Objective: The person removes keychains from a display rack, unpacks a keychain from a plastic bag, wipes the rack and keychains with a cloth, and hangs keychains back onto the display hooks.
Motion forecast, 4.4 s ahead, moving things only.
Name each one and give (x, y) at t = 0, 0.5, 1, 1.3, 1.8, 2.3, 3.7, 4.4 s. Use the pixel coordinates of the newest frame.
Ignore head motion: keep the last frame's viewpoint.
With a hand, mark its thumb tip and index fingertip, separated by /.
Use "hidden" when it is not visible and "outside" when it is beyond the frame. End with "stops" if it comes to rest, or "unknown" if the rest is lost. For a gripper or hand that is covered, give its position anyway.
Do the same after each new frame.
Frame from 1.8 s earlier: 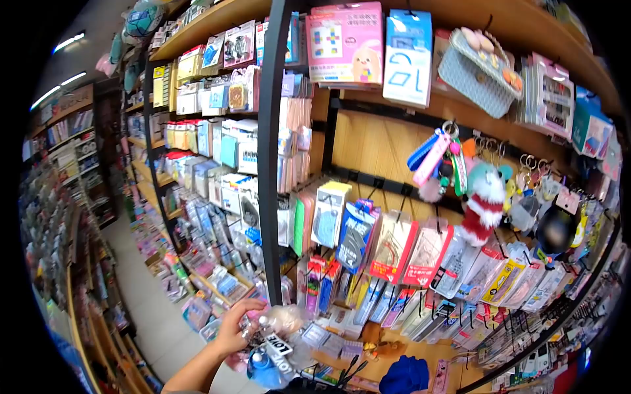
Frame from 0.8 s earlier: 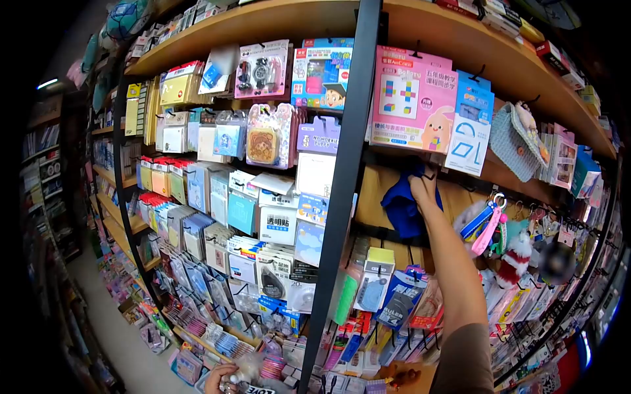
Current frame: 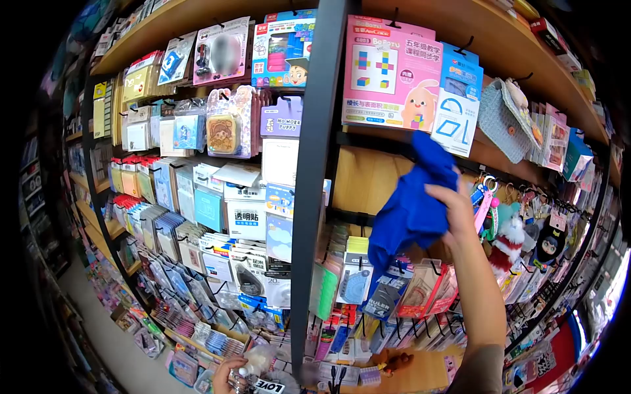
blue cloth: (414, 207) (412, 209) (408, 200) (420, 207) (438, 235) (383, 214) (424, 273) (478, 325)
bunch of fluffy pom-pom keychains: (264, 374) (263, 379) (249, 387) (259, 390) outside outside outside outside
left hand: (243, 376)/(241, 364) (244, 380)/(242, 368) (235, 392)/(233, 379) (240, 393)/(240, 379) (249, 393)/(242, 380) outside/(223, 387) (243, 386)/(247, 380) (300, 363)/(302, 358)
right hand: (432, 188)/(433, 160) (429, 184)/(436, 174) (423, 168)/(428, 153) (436, 177)/(438, 158) (454, 195)/(455, 169) (395, 149)/(400, 145) (436, 216)/(440, 207) (505, 273)/(508, 261)

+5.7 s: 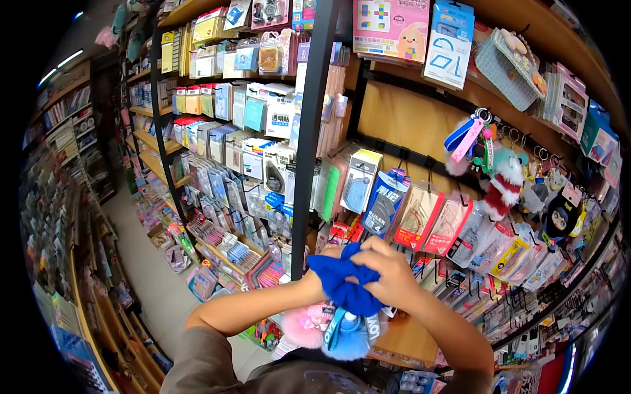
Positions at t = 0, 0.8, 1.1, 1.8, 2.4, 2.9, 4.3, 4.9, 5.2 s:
blue cloth: (346, 281) (347, 301) (363, 272) (361, 281) (358, 286) (359, 276) (386, 258) (386, 260) (366, 268)
bunch of fluffy pom-pom keychains: (331, 330) (331, 335) (321, 326) (313, 321) (308, 320) (316, 317) (318, 309) (318, 301) (318, 299)
left hand: (360, 284)/(364, 269) (354, 265)/(353, 253) (355, 267)/(341, 243) (353, 258)/(352, 232) (355, 251)/(361, 221) (359, 249)/(368, 220) (359, 254)/(354, 229) (355, 251)/(345, 245) (349, 252)/(353, 241)
right hand: (356, 279)/(354, 258) (348, 288)/(338, 267) (363, 250)/(355, 245) (354, 268)/(350, 256) (348, 282)/(345, 267) (354, 258)/(352, 250) (397, 224)/(378, 224) (402, 225)/(379, 227) (363, 259)/(365, 235)

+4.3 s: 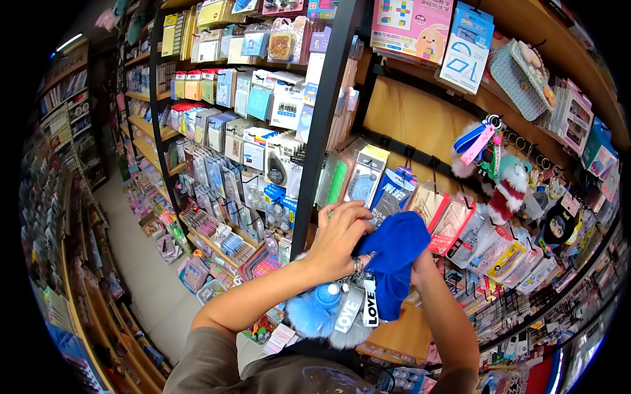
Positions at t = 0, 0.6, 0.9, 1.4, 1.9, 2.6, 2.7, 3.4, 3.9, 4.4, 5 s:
blue cloth: (395, 258) (394, 259) (376, 268) (386, 271) (388, 277) (379, 282) (387, 271) (380, 290) (374, 296) (400, 289) (390, 303)
bunch of fluffy pom-pom keychains: (330, 310) (327, 301) (325, 298) (336, 304) (344, 315) (336, 313) (344, 301) (362, 313) (354, 311) (359, 316) (358, 329)
left hand: (371, 254)/(370, 229) (366, 250)/(356, 245) (357, 250)/(362, 239) (371, 255)/(364, 260) (376, 263)/(374, 267) (367, 266)/(367, 265) (375, 253)/(372, 254) (379, 279)/(376, 277) (375, 287)/(372, 285) (378, 282)/(370, 282) (386, 285)/(374, 288)
right hand: (408, 224)/(388, 223) (411, 225)/(388, 226) (373, 258)/(375, 234) (384, 255)/(384, 244) (384, 258)/(383, 250) (390, 264)/(376, 262) (400, 253)/(385, 251) (379, 285)/(381, 269) (372, 291)/(372, 281) (403, 269)/(389, 270) (392, 288)/(393, 275)

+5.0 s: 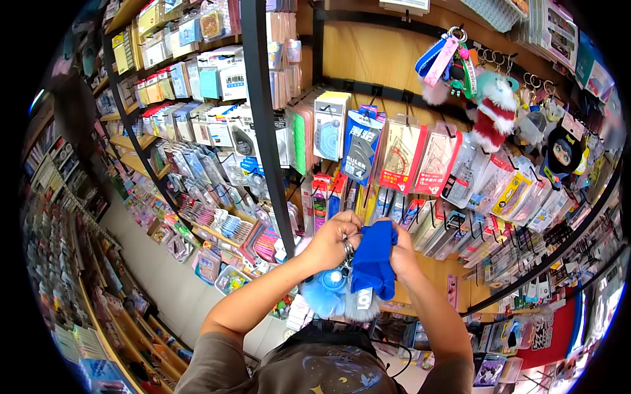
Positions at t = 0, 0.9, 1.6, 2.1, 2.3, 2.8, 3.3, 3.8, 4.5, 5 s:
blue cloth: (375, 259) (379, 251) (366, 262) (377, 261) (379, 262) (373, 264) (373, 267) (377, 273) (369, 278) (379, 282)
bunch of fluffy pom-pom keychains: (339, 293) (338, 285) (341, 290) (337, 288) (334, 290) (328, 295) (325, 299) (325, 303) (324, 299) (325, 308)
left hand: (364, 239)/(349, 244) (361, 232)/(349, 238) (364, 229)/(362, 231) (359, 241)/(358, 239) (358, 243)/(357, 240) (356, 247)/(355, 244) (359, 248)/(358, 246) (363, 245)/(363, 247) (365, 250)/(358, 249) (360, 260)/(361, 259)
right hand: (373, 241)/(373, 226) (364, 238)/(365, 221) (364, 248)/(367, 222) (369, 254)/(368, 233) (368, 255)/(366, 238) (364, 250)/(368, 244) (365, 249)/(372, 243) (360, 267)/(373, 243) (360, 267)/(373, 247) (369, 275)/(373, 260)

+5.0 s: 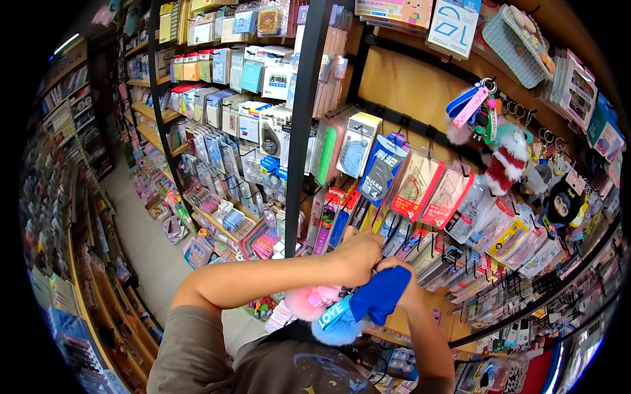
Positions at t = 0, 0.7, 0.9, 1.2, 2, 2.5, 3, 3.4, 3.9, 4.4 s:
blue cloth: (381, 294) (416, 268) (419, 273) (414, 266) (343, 255) (354, 260) (366, 260) (360, 265) (357, 271) (353, 278)
bunch of fluffy pom-pom keychains: (325, 310) (359, 296) (339, 294) (273, 287) (305, 276) (312, 272) (315, 272) (317, 275) (317, 282) (315, 286)
left hand: (366, 271)/(367, 270) (371, 258)/(365, 247) (342, 263)/(345, 223) (288, 224)/(337, 205) (318, 232)/(362, 213) (349, 232)/(372, 216) (338, 230)/(376, 225) (343, 236)/(375, 227) (350, 244)/(371, 232) (361, 243)/(370, 236)
right hand: (373, 286)/(378, 273) (448, 239)/(425, 247) (466, 243)/(436, 248) (442, 236)/(425, 240) (341, 243)/(326, 222) (356, 253)/(343, 232) (354, 245)/(351, 238) (349, 254)/(349, 241) (352, 261)/(347, 245) (345, 267)/(345, 247)

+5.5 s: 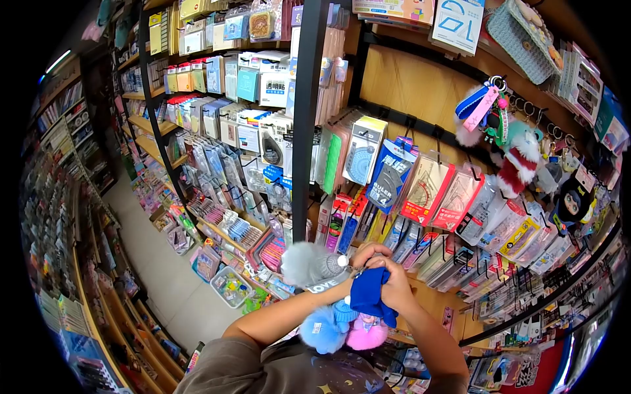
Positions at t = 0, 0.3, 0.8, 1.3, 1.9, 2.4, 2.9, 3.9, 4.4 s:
blue cloth: (372, 295) (374, 296) (368, 299) (365, 300) (409, 288) (407, 296) (415, 319) (408, 316) (408, 316)
bunch of fluffy pom-pom keychains: (334, 304) (331, 307) (334, 305) (328, 305) (347, 294) (343, 270) (299, 289) (259, 314) (259, 316)
left hand: (385, 266)/(385, 250) (372, 258)/(387, 250) (360, 267)/(389, 252) (366, 276)/(389, 251) (369, 248)/(372, 246) (331, 228)/(335, 222) (294, 262)/(298, 256) (247, 316)/(245, 314) (247, 318)/(245, 315)
right hand: (364, 280)/(365, 270) (368, 285)/(365, 262) (364, 290)/(359, 268) (367, 289)/(358, 271) (418, 276)/(416, 264) (425, 287)/(422, 276) (427, 304)/(425, 300) (329, 331)/(329, 331) (321, 326)/(320, 325)

